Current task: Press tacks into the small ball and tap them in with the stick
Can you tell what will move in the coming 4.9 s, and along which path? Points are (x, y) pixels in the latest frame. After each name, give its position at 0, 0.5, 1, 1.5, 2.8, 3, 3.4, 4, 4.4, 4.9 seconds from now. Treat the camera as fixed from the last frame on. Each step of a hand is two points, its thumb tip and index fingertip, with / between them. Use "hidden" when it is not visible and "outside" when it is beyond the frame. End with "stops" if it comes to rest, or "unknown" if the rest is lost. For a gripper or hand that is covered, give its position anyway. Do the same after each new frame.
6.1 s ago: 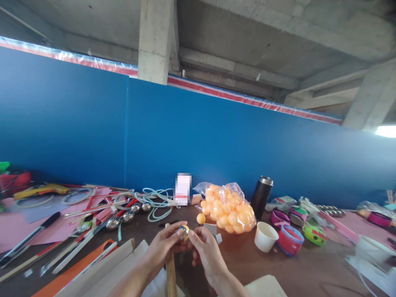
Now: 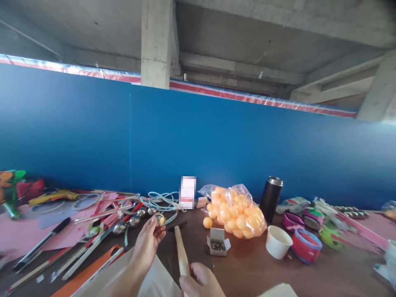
small orange ball studded with tacks: (160, 219) (162, 221) (164, 221) (166, 222) (190, 238) (189, 238) (190, 238) (190, 238) stops
wooden-handled hammer stick: (181, 253) (173, 281) stops
metal tack: hidden hidden hidden hidden (204, 236) (202, 238) (198, 240) (193, 244) stops
left hand: (157, 219)/(158, 215) (160, 220)/(161, 218) (162, 220)/(163, 216) (164, 220)/(164, 216) (188, 235)/(191, 228) (187, 234)/(191, 227) (188, 234)/(192, 229) (188, 234)/(193, 230) (189, 235)/(194, 231) (190, 235)/(195, 233)
right hand: (185, 279)/(182, 283) (204, 249)/(202, 253) (219, 242)/(222, 248) (222, 242)/(220, 245) (209, 237)/(207, 231) (207, 239)/(203, 233) (202, 241)/(201, 239) (196, 246)/(194, 244) (197, 244)/(196, 244) (198, 243)/(199, 245)

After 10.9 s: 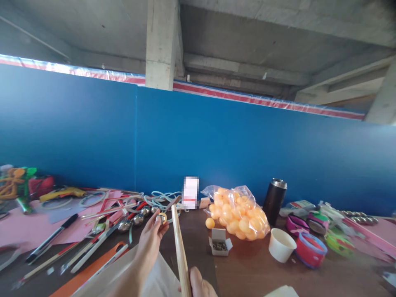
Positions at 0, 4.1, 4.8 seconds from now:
wooden-handled hammer stick: hidden (183, 261) (179, 271)
left hand: (161, 217)/(159, 209) (161, 219)/(162, 218) (164, 220)/(165, 218)

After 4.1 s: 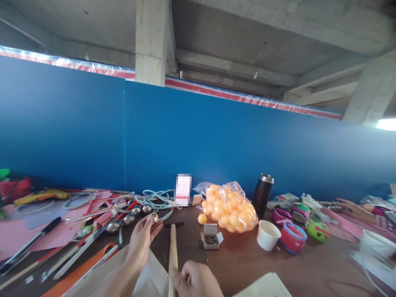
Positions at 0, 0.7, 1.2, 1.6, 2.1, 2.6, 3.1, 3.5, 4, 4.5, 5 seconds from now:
small orange ball studded with tacks: (154, 219) (158, 219) (159, 219) (160, 220) (160, 220) (161, 220) (177, 224) (183, 234) stops
wooden-handled hammer stick: (173, 256) (168, 266) stops
metal tack: hidden hidden hidden hidden hidden hidden (198, 234) (196, 237) (191, 241) stops
left hand: (153, 217)/(154, 216) (156, 218)/(157, 216) (158, 218)/(158, 216) (159, 218)/(159, 216) (159, 219)/(160, 217) (160, 218)/(160, 216) (176, 222)/(177, 218) (184, 230)/(186, 228) stops
right hand: (181, 261)/(186, 279) (212, 236)/(213, 241) (213, 237)/(213, 240) (214, 236)/(214, 239) (212, 238)/(213, 242) (216, 234)/(215, 238) (201, 230)/(201, 235) (199, 235)/(199, 233) (197, 240)/(195, 235) (196, 236)/(195, 239) (196, 236)/(196, 239)

